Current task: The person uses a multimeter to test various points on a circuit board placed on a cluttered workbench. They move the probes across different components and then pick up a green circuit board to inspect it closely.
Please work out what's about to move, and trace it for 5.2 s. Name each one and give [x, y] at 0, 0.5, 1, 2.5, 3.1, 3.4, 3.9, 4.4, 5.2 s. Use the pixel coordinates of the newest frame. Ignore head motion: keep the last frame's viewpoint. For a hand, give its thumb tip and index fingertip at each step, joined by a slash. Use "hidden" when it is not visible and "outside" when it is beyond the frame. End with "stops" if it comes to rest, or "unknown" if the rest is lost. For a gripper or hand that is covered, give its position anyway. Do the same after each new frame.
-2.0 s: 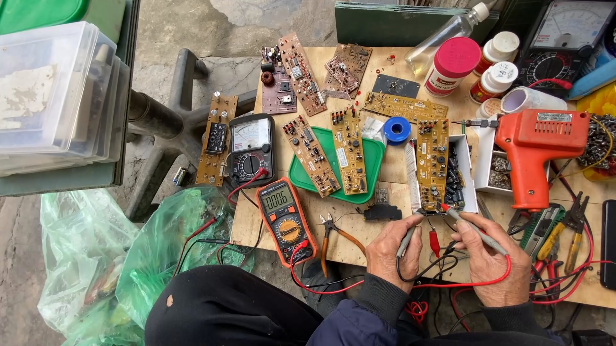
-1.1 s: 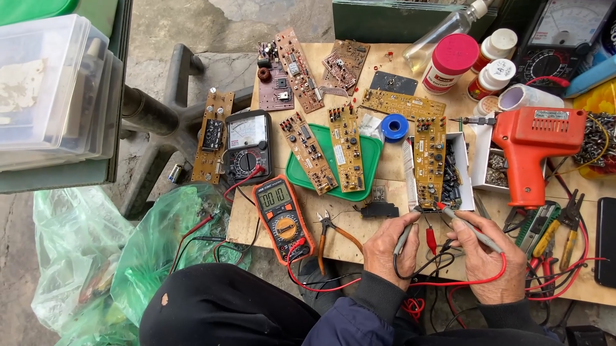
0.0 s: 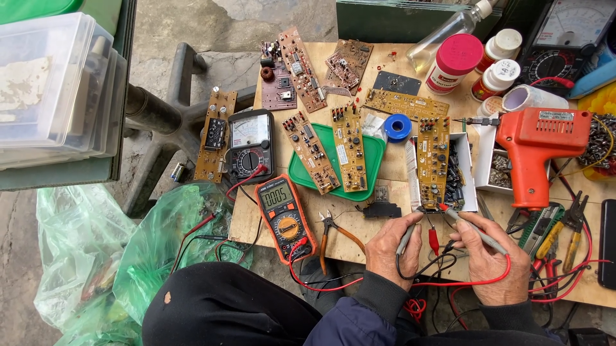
grey multimeter probe with black lead: [406, 238] [407, 239] [407, 237] [406, 238] [411, 241] [406, 241] [402, 239] [393, 233] [417, 272]
grey multimeter probe with red lead: [475, 230] [509, 245] [501, 249] [489, 231] [485, 230] [482, 227] [480, 229] [486, 234] [539, 291]
left hand: [415, 232]/[420, 215] [421, 233]/[424, 217] [422, 231]/[425, 215] [419, 233]/[423, 216] [421, 234]/[424, 218] [417, 235]/[422, 217] [417, 232]/[418, 216] [410, 228]/[411, 215] [435, 270]/[429, 252]
right hand: [461, 231]/[461, 217] [497, 241]/[496, 229] [491, 245]/[487, 234] [473, 228]/[471, 218] [472, 229]/[470, 221] [471, 228]/[469, 218] [468, 227]/[464, 219] [472, 233]/[466, 223] [514, 283]/[525, 264]

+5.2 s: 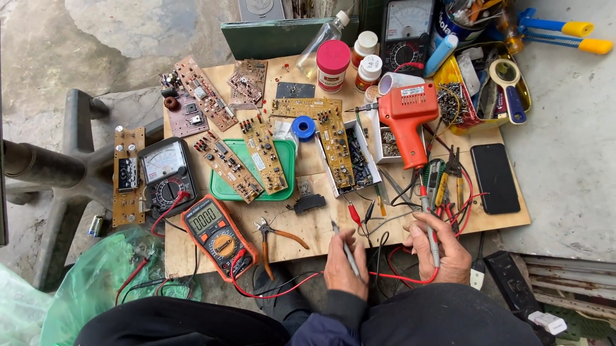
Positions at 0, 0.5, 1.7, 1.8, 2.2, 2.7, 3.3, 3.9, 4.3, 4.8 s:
grey multimeter probe with black lead: [346, 252] [321, 244] [345, 231] [343, 231] [340, 234] [337, 226] [332, 235] stops
grey multimeter probe with red lead: [430, 233] [445, 232] [447, 229] [446, 229] [446, 227] [446, 228] [421, 174] [361, 139] stops
black alligator clip: [369, 212] [369, 212] [381, 211] [376, 211] [375, 216] [377, 214] [368, 220] stops
left hand: [360, 245]/[352, 232] [329, 242]/[328, 229] [372, 223]/[367, 219] [367, 223]/[363, 221] [366, 228]/[363, 230] [369, 228]/[363, 226] [359, 232]/[353, 235] stops
right hand: [413, 233]/[417, 215] [429, 230]/[432, 214] [432, 234]/[434, 217] [431, 233]/[434, 217] [430, 231]/[432, 215] [430, 232]/[433, 215] [401, 172]/[405, 152] [353, 131]/[348, 128] [351, 135]/[348, 127] [345, 135]/[346, 129]

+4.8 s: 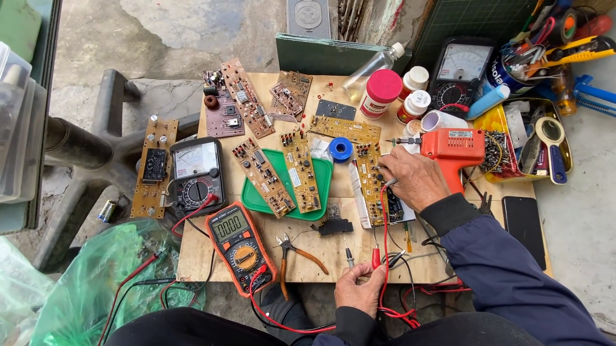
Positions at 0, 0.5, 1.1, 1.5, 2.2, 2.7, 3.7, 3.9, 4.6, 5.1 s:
grey multimeter probe with black lead: [352, 268] [352, 267] [354, 268] [355, 270] [323, 264] [345, 260] [331, 228] stops
grey multimeter probe with red lead: [397, 179] [389, 177] [387, 178] [387, 179] [523, 246] [477, 259] [420, 237] [414, 234] stops
left hand: [384, 270]/[376, 274] [384, 269]/[377, 273] [387, 271]/[380, 276] [387, 272]/[380, 277] [326, 278]/[340, 249] [346, 265]/[338, 261] [347, 220]/[344, 212] [347, 225]/[347, 216] stops
right hand: [384, 168]/[387, 163] [379, 167]/[383, 166] [382, 170]/[384, 169] [382, 172]/[384, 171] [520, 231]/[523, 218] [454, 256]/[459, 233] [408, 236]/[409, 222] [406, 239]/[405, 224] stops

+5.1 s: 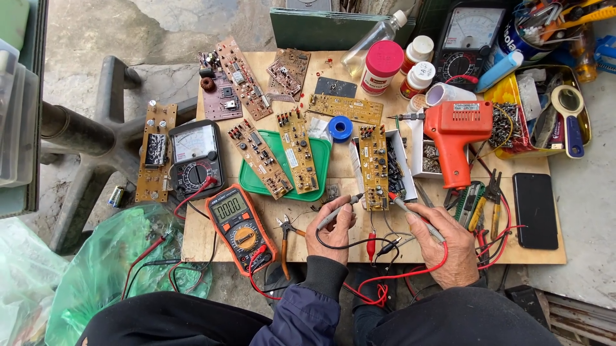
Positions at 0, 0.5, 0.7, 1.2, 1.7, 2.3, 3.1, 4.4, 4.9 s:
grey multimeter probe with black lead: [333, 214] [331, 216] [336, 216] [339, 217] [332, 219] [341, 225] [339, 226] [350, 233] [353, 230]
grey multimeter probe with red lead: [418, 218] [417, 219] [422, 220] [424, 220] [422, 221] [422, 220] [420, 220] [418, 219] [432, 230]
left hand: [348, 209]/[349, 200] [345, 211]/[347, 201] [348, 212]/[349, 203] [350, 214]/[352, 203] [348, 212]/[347, 203] [355, 223]/[357, 214] [353, 224]/[356, 216] [360, 229]/[361, 215] [362, 226]/[363, 214]
right hand: [411, 222]/[409, 208] [410, 223]/[408, 209] [416, 225]/[413, 211] [419, 224]/[417, 210] [413, 216]/[409, 207] [416, 221]/[413, 209] [414, 222]/[412, 209] [412, 223]/[410, 210] [429, 230]/[427, 219]

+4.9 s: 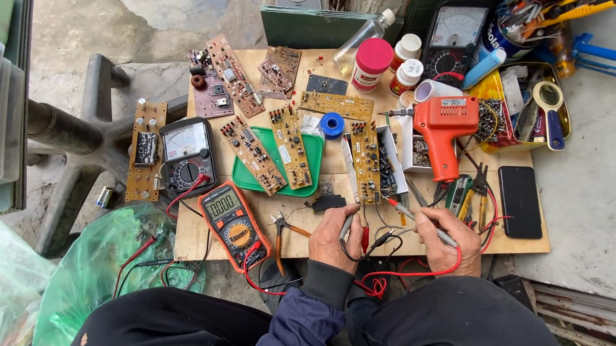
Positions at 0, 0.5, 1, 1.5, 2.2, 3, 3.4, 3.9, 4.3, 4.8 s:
grey multimeter probe with red lead: [424, 222] [419, 224] [420, 224] [418, 223] [427, 217] [431, 209] [423, 221] stops
right hand: [420, 222]/[418, 212] [415, 223]/[411, 217] [415, 223]/[412, 217] [414, 221]/[411, 213] [424, 213]/[419, 210] [422, 206]/[423, 200] [413, 224]/[413, 212] stops

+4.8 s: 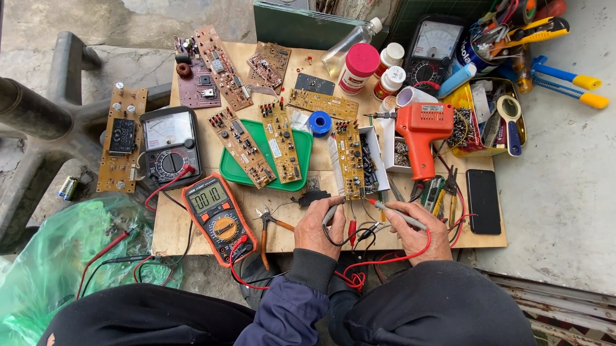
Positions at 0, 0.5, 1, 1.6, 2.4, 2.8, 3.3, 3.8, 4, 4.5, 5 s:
grey multimeter probe with red lead: [399, 215] [400, 215] [399, 214] [399, 214] [393, 217] [391, 216] [390, 213] [386, 213] stops
right hand: [389, 213]/[390, 204] [389, 213]/[390, 205] [389, 213]/[390, 204] [388, 213]/[390, 204] [382, 214]/[382, 206] [380, 214]/[380, 206] [381, 213]/[380, 205] [378, 212]/[377, 203] stops

